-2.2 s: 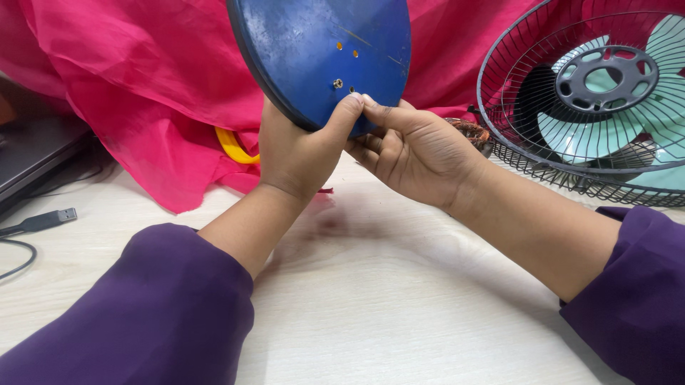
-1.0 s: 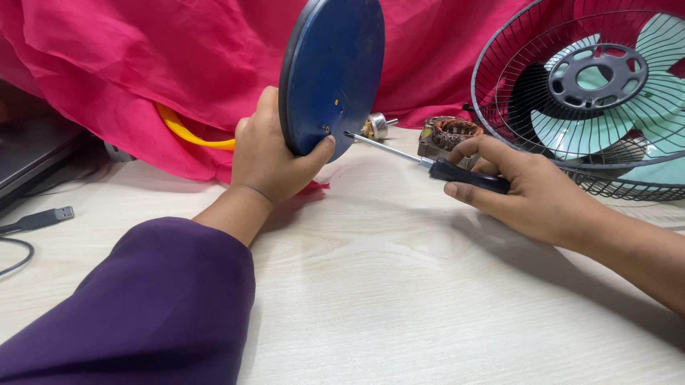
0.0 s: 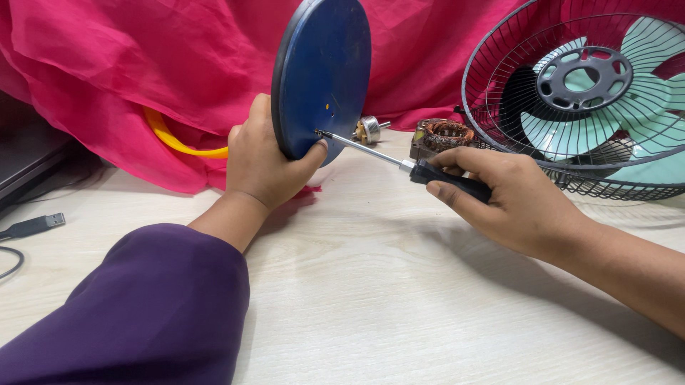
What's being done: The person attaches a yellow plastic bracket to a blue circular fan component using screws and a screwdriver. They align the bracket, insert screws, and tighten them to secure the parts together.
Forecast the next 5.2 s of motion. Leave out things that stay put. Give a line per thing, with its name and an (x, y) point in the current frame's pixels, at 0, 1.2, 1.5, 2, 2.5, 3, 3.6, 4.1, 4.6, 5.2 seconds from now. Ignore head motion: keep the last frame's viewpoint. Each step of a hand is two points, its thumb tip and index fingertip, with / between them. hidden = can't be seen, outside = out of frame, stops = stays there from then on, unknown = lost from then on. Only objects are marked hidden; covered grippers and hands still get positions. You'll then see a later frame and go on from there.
blue circular fan base: (322, 80) (322, 91) (326, 94) (336, 91) (345, 91) (345, 90) (350, 92) (351, 95) (351, 97) (346, 97)
yellow plastic bracket: (180, 145) (172, 147) (175, 147) (177, 140) (187, 137) (188, 140) (193, 143) (195, 143) (193, 144) (189, 144)
black-handled screwdriver: (426, 174) (419, 172) (426, 178) (435, 180) (436, 194) (441, 175) (446, 174) (444, 180) stops
small silver screw: (318, 133) (316, 143) (319, 146) (327, 145) (334, 147) (335, 144) (341, 145) (340, 149) stops
left hand: (322, 146)/(299, 116) (317, 157)/(297, 115) (322, 160)/(301, 114) (332, 159)/(304, 101) (338, 162)/(313, 94) (340, 159)/(316, 94) (347, 160)/(316, 94) (348, 162)/(319, 98) (343, 163)/(318, 98) (342, 163)/(316, 100)
right hand: (431, 193)/(431, 171) (430, 185)/(427, 167) (424, 200)/(441, 182) (421, 199)/(440, 171) (414, 203)/(432, 205) (435, 185)/(451, 178) (437, 189)/(453, 176) (441, 199)/(461, 179) (428, 206)/(450, 158) (435, 203)/(445, 186)

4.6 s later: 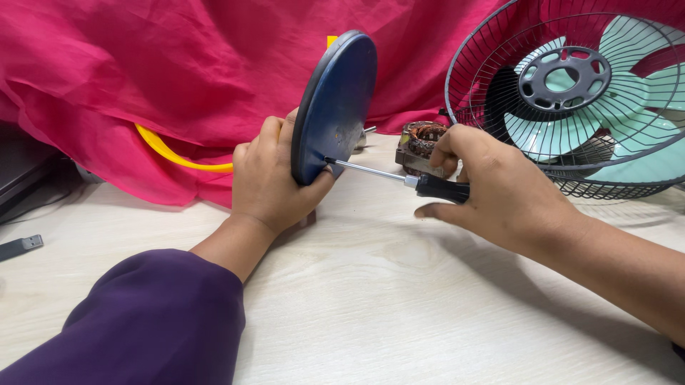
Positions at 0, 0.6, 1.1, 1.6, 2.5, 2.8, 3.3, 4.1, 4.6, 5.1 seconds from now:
blue circular fan base: (335, 106) (330, 107) (331, 106) (332, 108) (340, 106) (340, 105) (335, 101) (337, 104) (315, 95) (301, 86)
yellow plastic bracket: (174, 158) (170, 158) (171, 155) (174, 157) (179, 145) (182, 149) (176, 148) (181, 144) (181, 159) (184, 161)
black-handled screwdriver: (430, 186) (428, 188) (427, 188) (431, 192) (443, 208) (442, 208) (434, 188) (444, 208) (450, 175) (443, 179)
small silver screw: (326, 159) (323, 159) (324, 159) (326, 160) (328, 163) (328, 161) (326, 156) (326, 163) (313, 144) hidden
left hand: (330, 172)/(302, 108) (328, 172)/(300, 109) (329, 173)/(303, 110) (329, 176)/(302, 112) (331, 180)/(312, 109) (333, 177)/(311, 106) (329, 171)/(305, 104) (328, 178)/(305, 118) (321, 153)/(291, 103) (306, 125)/(271, 76)
right hand: (415, 213)/(435, 165) (422, 210)/(432, 192) (414, 201)/(432, 190) (418, 212)/(431, 181) (436, 179)/(422, 219) (428, 181)/(410, 201) (420, 206)/(438, 188) (439, 179)/(431, 211) (443, 193)/(445, 170) (445, 201)/(432, 165)

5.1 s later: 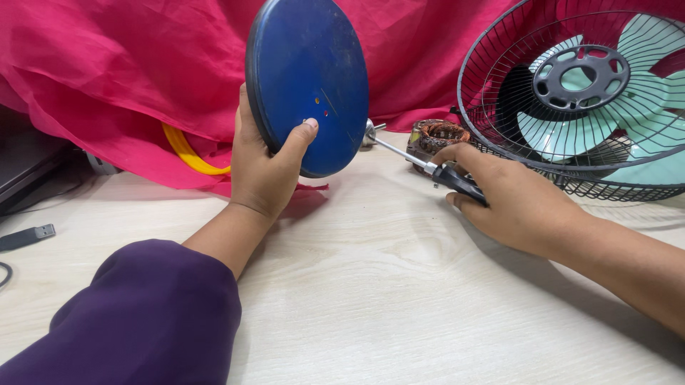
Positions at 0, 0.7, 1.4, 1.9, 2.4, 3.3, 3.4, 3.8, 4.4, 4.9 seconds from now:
blue circular fan base: (307, 83) (298, 76) (283, 76) (282, 76) (279, 69) (272, 70) (274, 69) (306, 64) (299, 64) (302, 68)
yellow plastic bracket: (190, 157) (214, 157) (218, 161) (219, 158) (220, 157) (228, 160) (230, 160) (226, 159) (221, 159) (207, 163)
small silver screw: hidden hidden (315, 126) (312, 126) (309, 120) (309, 115) (311, 115) (332, 103) (331, 99) (348, 105)
left hand: (312, 122)/(278, 73) (305, 109)/(285, 84) (367, 175)/(347, 120) (344, 155)/(336, 129) (338, 143)/(334, 132) (362, 151)/(347, 130) (365, 158)/(346, 131) (368, 171)/(361, 131) (372, 133)/(356, 106) (386, 163)/(360, 110)
right hand: (451, 201)/(438, 165) (347, 147)/(366, 118) (344, 136)/(387, 73) (345, 137)/(388, 78) (348, 131)/(387, 71) (355, 108)/(347, 121) (358, 104)/(348, 123) (373, 107)/(350, 121) (370, 99)/(358, 115) (379, 86)/(360, 113)

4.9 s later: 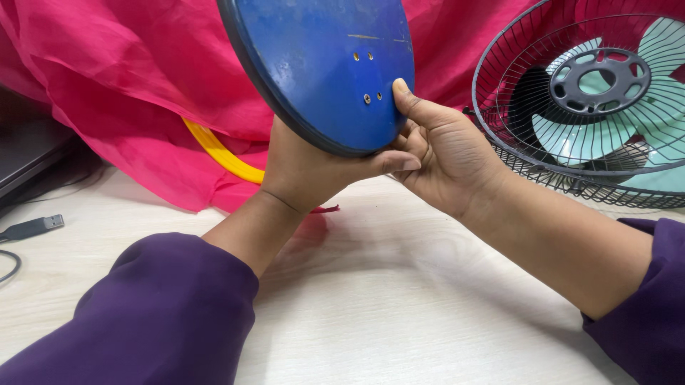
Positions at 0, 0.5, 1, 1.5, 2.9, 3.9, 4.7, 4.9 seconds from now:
blue circular fan base: (321, 60) (306, 65) (302, 64) (303, 65) (321, 64) (318, 68) (343, 72) (348, 74)
yellow plastic bracket: (223, 155) (219, 156) (221, 156) (234, 154) (254, 153) stops
small silver screw: (367, 98) (363, 107) (354, 104) (352, 101) (348, 98) (340, 108) (353, 131) (357, 133)
left hand: (405, 159)/(380, 104) (408, 169)/(378, 101) (401, 172)/(369, 107) (400, 171)/(382, 125) (372, 116)/(376, 109) (354, 112)/(363, 114) (365, 135)/(362, 142) (367, 136)/(364, 141)
right hand: (400, 79)/(378, 108) (396, 76)/(374, 110) (391, 77)/(366, 113) (392, 78)/(364, 102) (383, 96)/(382, 61) (388, 120)/(402, 74) (504, 189)/(488, 187) (479, 161)/(475, 153)

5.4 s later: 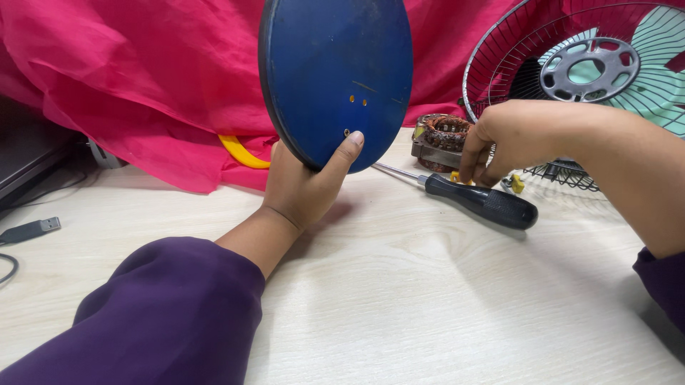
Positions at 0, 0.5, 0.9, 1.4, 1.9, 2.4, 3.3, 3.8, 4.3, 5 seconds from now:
blue circular fan base: (336, 77) (335, 78) (319, 71) (294, 67) (285, 67) (286, 64) (293, 68) (294, 69) (302, 76) (301, 77)
small silver screw: (347, 133) (347, 134) (335, 125) (325, 112) (323, 111) (319, 107) (325, 114) (325, 114) (328, 124) (329, 125)
small silver screw: hidden hidden (368, 81) (374, 70) (368, 60) (371, 69) (340, 75) (341, 78) (345, 89) (344, 91)
left hand: (357, 136)/(355, 139) (357, 139)/(353, 138) (348, 133)/(347, 128) (370, 147)/(360, 129) (377, 147)/(363, 123) (349, 128)/(345, 108) (350, 138)/(345, 119) (349, 138)/(344, 123) (349, 148)/(342, 129) (373, 164)/(350, 127)
right hand: (481, 187)/(464, 181) (439, 167)/(432, 159) (377, 89)/(372, 83) (381, 74)/(370, 72) (377, 67)/(368, 62) (378, 74)/(369, 70) (350, 73)/(353, 61) (354, 70)/(347, 66) (357, 82)/(354, 77) (352, 85)/(348, 78)

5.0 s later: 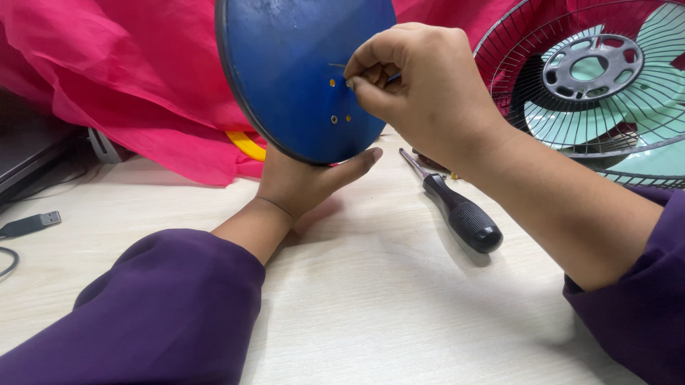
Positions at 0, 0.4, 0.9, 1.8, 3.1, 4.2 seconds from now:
blue circular fan base: (306, 70) (323, 76) (335, 77) (316, 74) (341, 76) (339, 76)
yellow plastic bracket: (247, 147) (221, 147) (191, 145) (178, 142) (190, 140) (185, 142)
small silver screw: (334, 119) (347, 131) (352, 137) (347, 127) (366, 132) (367, 127)
small silver screw: (349, 84) (357, 96) (361, 103) (354, 93) (371, 95) (368, 93)
left hand: (378, 158)/(355, 121) (377, 169)/(353, 120) (378, 176)/(339, 94) (374, 164)/(340, 99) (380, 165)/(337, 88) (380, 161)/(347, 90)
right hand: (357, 78)/(353, 71) (364, 86)/(360, 87) (371, 94)/(365, 105) (369, 100)/(357, 86) (374, 83)/(382, 104) (377, 92)/(384, 89)

